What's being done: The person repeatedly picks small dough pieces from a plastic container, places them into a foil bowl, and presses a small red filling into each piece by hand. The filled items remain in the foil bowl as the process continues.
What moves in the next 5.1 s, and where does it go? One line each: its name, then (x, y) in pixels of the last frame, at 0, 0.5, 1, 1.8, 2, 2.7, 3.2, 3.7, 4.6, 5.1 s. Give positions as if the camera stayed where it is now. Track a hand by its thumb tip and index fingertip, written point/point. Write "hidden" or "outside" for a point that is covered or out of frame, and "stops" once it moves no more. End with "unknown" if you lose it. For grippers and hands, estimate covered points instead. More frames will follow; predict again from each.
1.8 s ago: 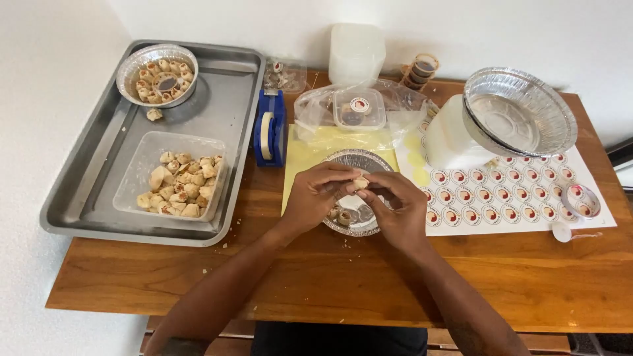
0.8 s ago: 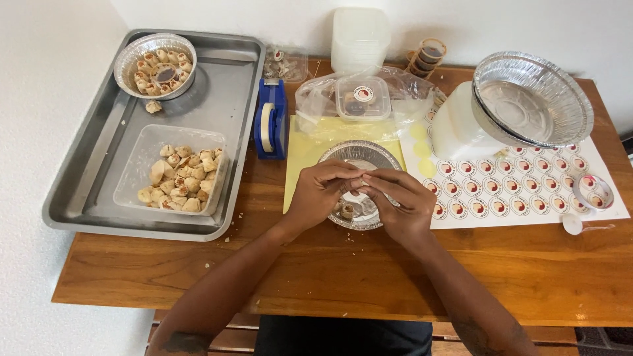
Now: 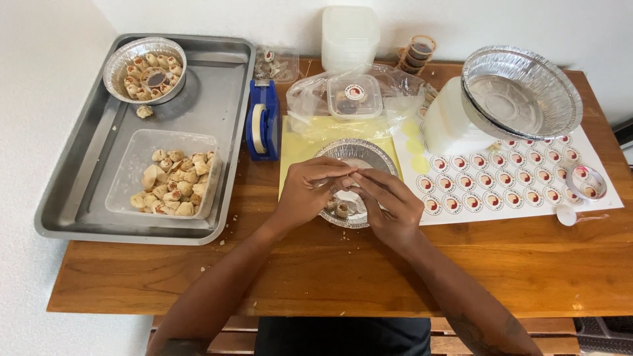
small dough dumpling with red filling: (351, 180) (353, 181) (354, 180) (366, 173) (367, 174) (361, 179) (358, 174) (353, 177) (339, 158) (343, 161)
left hand: (352, 179)/(355, 166) (351, 178)/(353, 168) (352, 181)/(353, 169) (361, 186)/(367, 169) (359, 182)/(367, 168) (362, 184)/(362, 172) (354, 178)/(355, 162) (352, 177)/(354, 166) (334, 156)/(333, 143) (341, 166)/(340, 147)
right hand: (358, 184)/(356, 175) (352, 185)/(356, 172) (355, 183)/(358, 175) (374, 173)/(373, 161) (375, 171)/(373, 161) (364, 174)/(365, 168) (352, 186)/(360, 163) (352, 182)/(355, 170) (365, 177)/(372, 164) (358, 186)/(353, 186)

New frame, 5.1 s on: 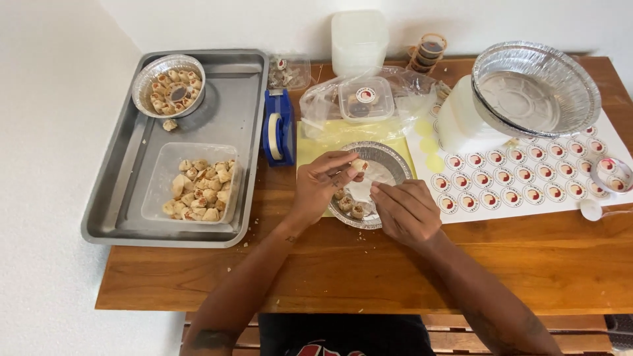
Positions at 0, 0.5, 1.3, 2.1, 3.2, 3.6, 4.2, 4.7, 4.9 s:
small dough dumpling with red filling: (358, 166) (369, 179) (363, 182) (380, 179) (389, 178) (385, 180) (381, 180) (387, 176) (386, 175)
left hand: (356, 171)/(354, 153) (365, 180)/(366, 167) (361, 184)/(367, 174) (374, 203)/(380, 170) (376, 203)/(386, 165) (375, 201)/(387, 167) (375, 201)/(386, 170) (375, 201)/(387, 169) (372, 190)/(380, 166)
right hand: (373, 190)/(368, 191) (371, 191)/(369, 181) (369, 192)/(367, 184) (377, 187)/(380, 179) (383, 183)/(390, 160) (380, 183)/(385, 163) (385, 179)/(386, 162) (375, 185)/(384, 162) (376, 183)/(387, 161)

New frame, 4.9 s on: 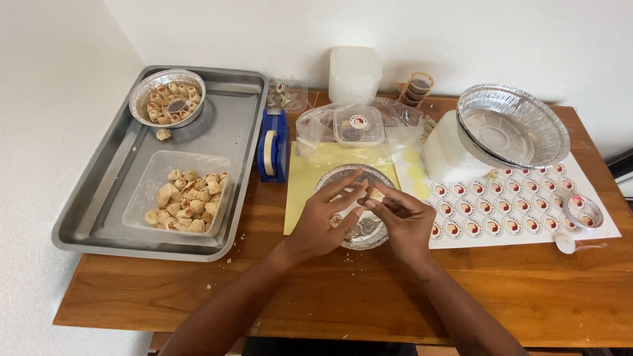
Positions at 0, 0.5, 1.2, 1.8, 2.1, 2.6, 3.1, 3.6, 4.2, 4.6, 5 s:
small dough dumpling with red filling: (375, 196) (360, 197) (338, 175) (324, 170) (327, 172) (335, 180) (323, 175) (325, 176) (355, 196) (368, 203) (376, 202)
left hand: (361, 209)/(369, 186) (363, 207)/(366, 183) (339, 182)/(336, 165) (324, 174)/(322, 159) (328, 177)/(325, 162) (336, 186)/(331, 170) (327, 180)/(323, 166) (328, 182)/(324, 165) (357, 205)/(351, 186) (361, 205)/(363, 191) (371, 218)/(377, 193)
right hand: (364, 204)/(375, 182) (365, 210)/(373, 185) (371, 198)/(374, 183) (414, 176)/(415, 170) (416, 173)/(416, 169) (352, 122)/(359, 114) (300, 74)/(298, 65) (289, 73)/(290, 75) (361, 209)/(359, 179) (364, 211)/(371, 193) (374, 206)/(377, 187)

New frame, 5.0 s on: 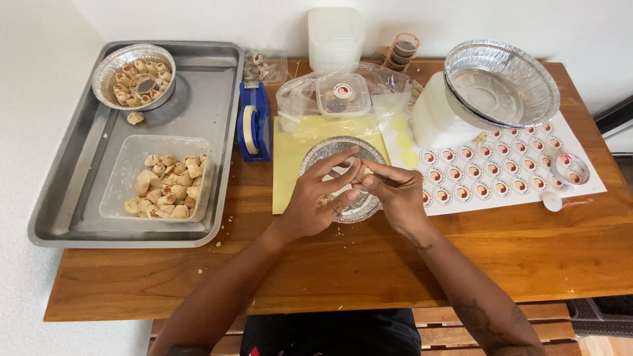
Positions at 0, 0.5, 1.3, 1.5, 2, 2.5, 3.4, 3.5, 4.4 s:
small dough dumpling with red filling: (363, 174) (358, 178) (357, 181) (357, 180) (355, 184) stops
left hand: (359, 191)/(363, 165) (354, 183)/(358, 168) (343, 183)/(353, 185) (346, 185)/(353, 187) (350, 185)/(351, 183) (348, 186)/(351, 181) (346, 184)/(347, 186) stops
right hand: (362, 178)/(364, 159) (361, 180)/(360, 167) (360, 181)/(357, 170) (361, 183)/(357, 170) (358, 188)/(352, 172) (355, 189)/(351, 172) stops

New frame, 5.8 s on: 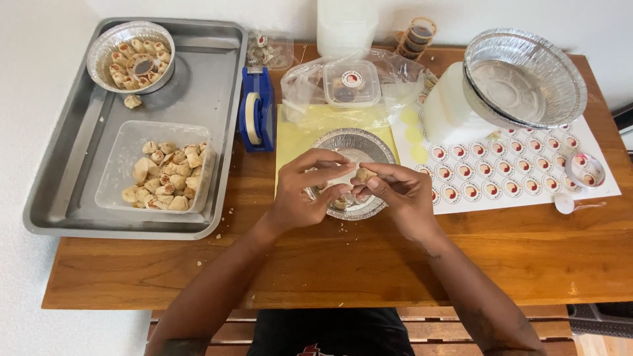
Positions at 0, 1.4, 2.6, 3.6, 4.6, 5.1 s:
left hand: (353, 186)/(354, 167) (296, 150)/(307, 125) (302, 147)/(312, 127) (303, 148)/(312, 130) (297, 141)/(298, 153) (297, 151)/(292, 137)
right hand: (368, 179)/(363, 164) (363, 176)/(361, 160) (323, 172)/(314, 173) (321, 174)/(317, 176) (143, 178)/(143, 177) (138, 190)/(122, 184)

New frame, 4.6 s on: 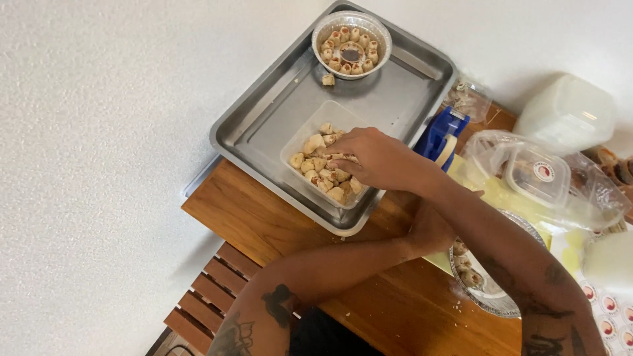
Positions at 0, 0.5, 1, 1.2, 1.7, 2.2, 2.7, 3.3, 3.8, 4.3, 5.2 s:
small dough dumpling with red filling: hidden (319, 160) (451, 191) (520, 232) (545, 263) (547, 277) (551, 272) (551, 271) (538, 273) (538, 275) (533, 270)
left hand: (480, 207)/(475, 218) (461, 210)/(466, 196) (460, 194)/(481, 198) (470, 208)/(492, 198) (536, 274)/(552, 262) (537, 275)/(554, 267) (543, 297)/(570, 269) (538, 298)/(583, 280) (536, 291)/(573, 287) (540, 281)/(563, 283) (541, 276)/(557, 272)
right hand: (332, 160)/(325, 156) (319, 167)/(306, 153) (449, 206)/(460, 176) (520, 243)/(532, 225) (531, 269)/(534, 250) (532, 278)/(544, 264) (540, 272)/(551, 257) (538, 269)/(547, 256) (528, 274)/(539, 261) (529, 275)/(541, 263) (524, 271)/(537, 261)

